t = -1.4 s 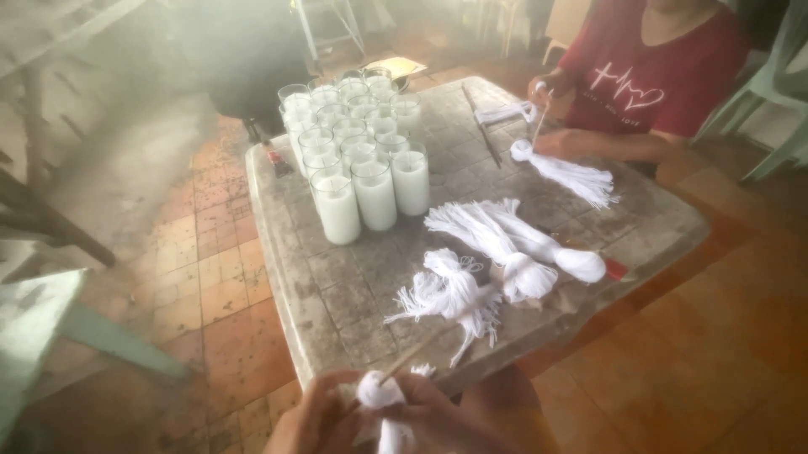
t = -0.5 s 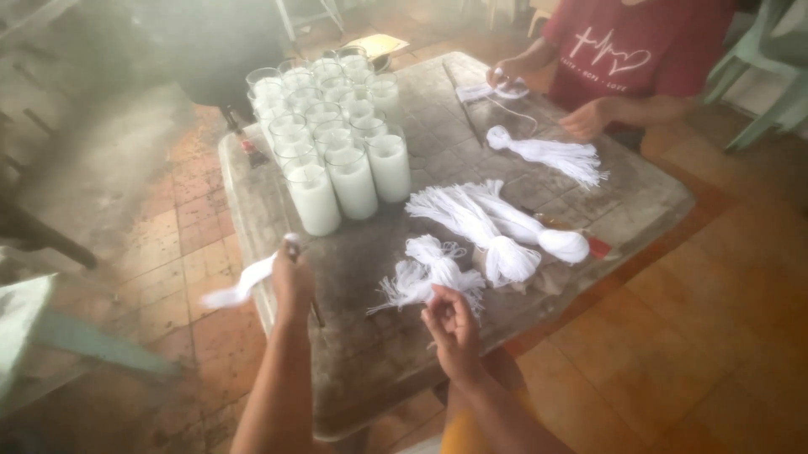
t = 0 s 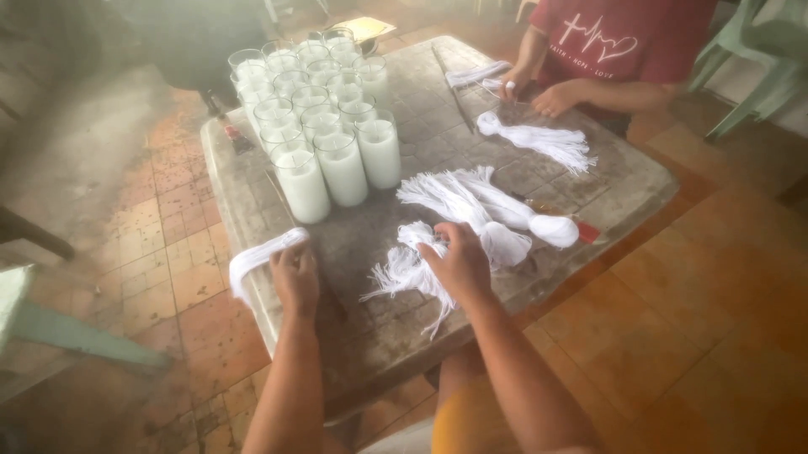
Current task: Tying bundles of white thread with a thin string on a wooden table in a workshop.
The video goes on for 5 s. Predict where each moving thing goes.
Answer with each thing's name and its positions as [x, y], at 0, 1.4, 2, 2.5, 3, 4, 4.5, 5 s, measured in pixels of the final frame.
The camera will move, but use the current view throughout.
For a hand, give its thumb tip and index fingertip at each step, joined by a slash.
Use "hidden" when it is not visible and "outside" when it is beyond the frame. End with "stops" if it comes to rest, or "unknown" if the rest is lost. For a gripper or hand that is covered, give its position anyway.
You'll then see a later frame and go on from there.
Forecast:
tangled knotted white thread bundle: [417, 262] [414, 290] [410, 285] [411, 282] [383, 269] [387, 259] [390, 235] [390, 235]
thin white string: hidden hidden hidden hidden hidden [279, 282] [308, 277] [317, 278]
left hand: [301, 250]/[302, 241] [297, 255]/[298, 244] [367, 269]/[369, 264] [390, 280]/[387, 281] [345, 254]/[347, 257] [121, 330]/[141, 338] [314, 298]/[312, 288] [315, 266]/[301, 245]
right hand: [420, 251]/[435, 236] [409, 284]/[400, 254] [398, 283]/[397, 252] [407, 286]/[395, 250] [378, 266]/[359, 242] [362, 255]/[346, 237] [335, 293]/[316, 268] [321, 282]/[317, 284]

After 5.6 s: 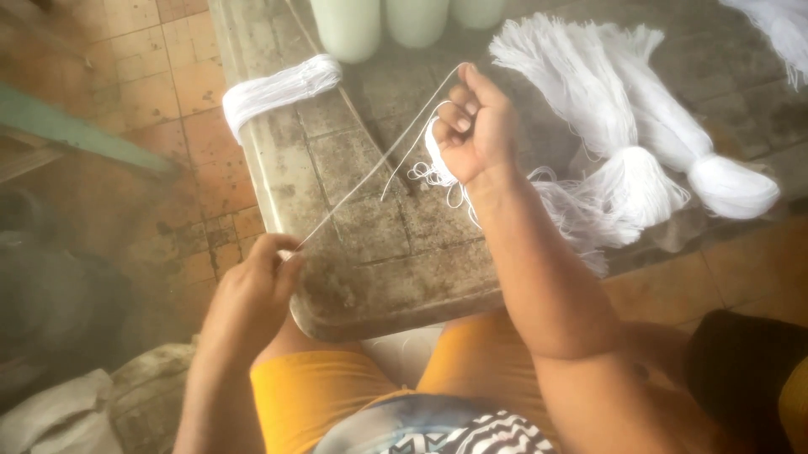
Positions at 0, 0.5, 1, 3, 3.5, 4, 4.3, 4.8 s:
thin white string: [385, 158] [420, 133] [417, 182] [387, 299] [360, 345] [325, 408] [340, 451] outside
left hand: [298, 255]/[296, 245] [384, 203]/[379, 199] [383, 268]/[371, 273] unknown
right hand: [465, 71]/[464, 76] [470, 69]/[467, 73] [476, 65]/[475, 67] [482, 252]/[488, 243] outside [354, 356]/[364, 367] [339, 429]/[323, 416] outside

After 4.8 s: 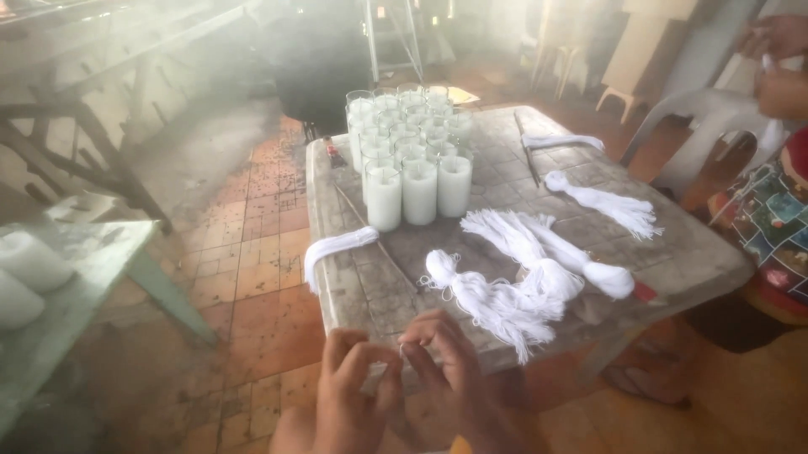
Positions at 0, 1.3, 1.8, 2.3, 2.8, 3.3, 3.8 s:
wooden stick with looped white threads: [360, 237] [360, 237] [359, 239] [331, 256] [397, 286] [383, 329] [383, 342]
thin white string: [401, 347] [566, 330] [476, 368] hidden hidden hidden hidden
left hand: [396, 359]/[395, 366] [391, 287]/[399, 285] [369, 265]/[368, 262] [343, 334]/[347, 317] [389, 383]/[394, 376] [386, 368]/[394, 366] [381, 373]/[389, 370]
right hand: [408, 346]/[403, 350] [642, 327]/[625, 322] [467, 322]/[455, 325] [388, 338]/[384, 335] [382, 334]/[381, 348] [388, 385]/[388, 401] [383, 395]/[382, 403]

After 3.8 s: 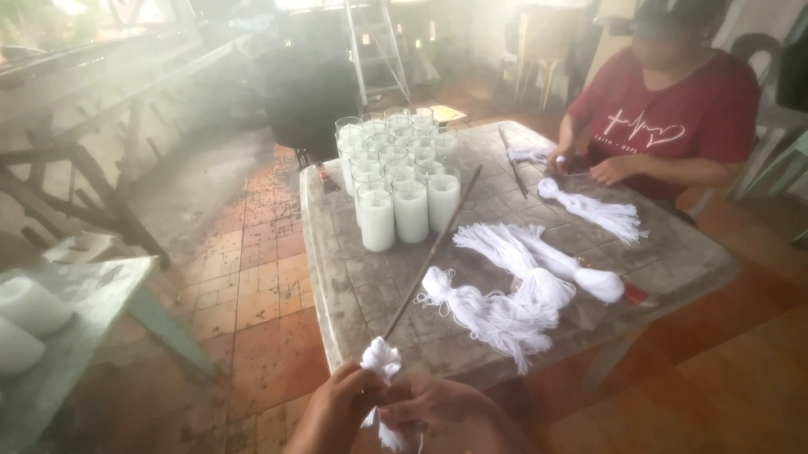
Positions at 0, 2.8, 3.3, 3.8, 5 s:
wooden stick with looped white threads: [380, 358] hidden [343, 411] hidden [225, 302]
thin white string: hidden [491, 337] [496, 363] [441, 415] hidden
right hand: [384, 412]/[385, 420] [490, 298]/[493, 264] [505, 310]/[507, 292] [434, 366]/[420, 352] [453, 305]/[466, 278]

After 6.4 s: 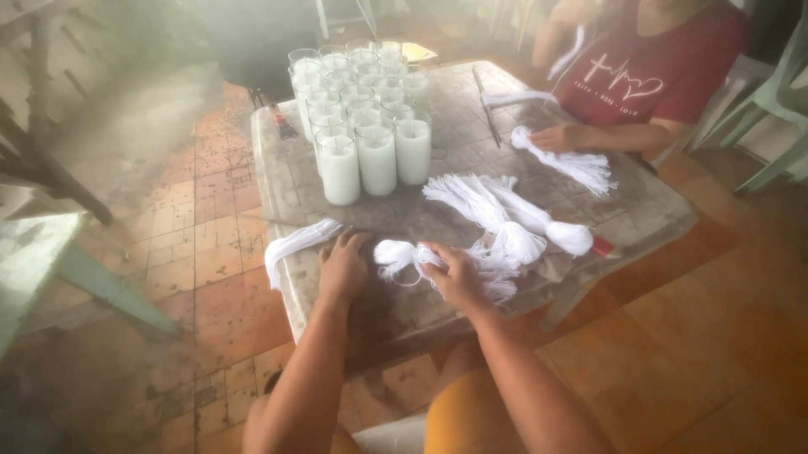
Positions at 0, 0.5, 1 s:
tangled knotted white thread bundle: [427, 260] [437, 263] [452, 251]
left hand: [357, 252]/[367, 235] [413, 294]/[415, 282] [215, 295]/[220, 298]
right hand: [420, 261]/[424, 245] [420, 259]/[423, 244] [445, 250]/[448, 227]

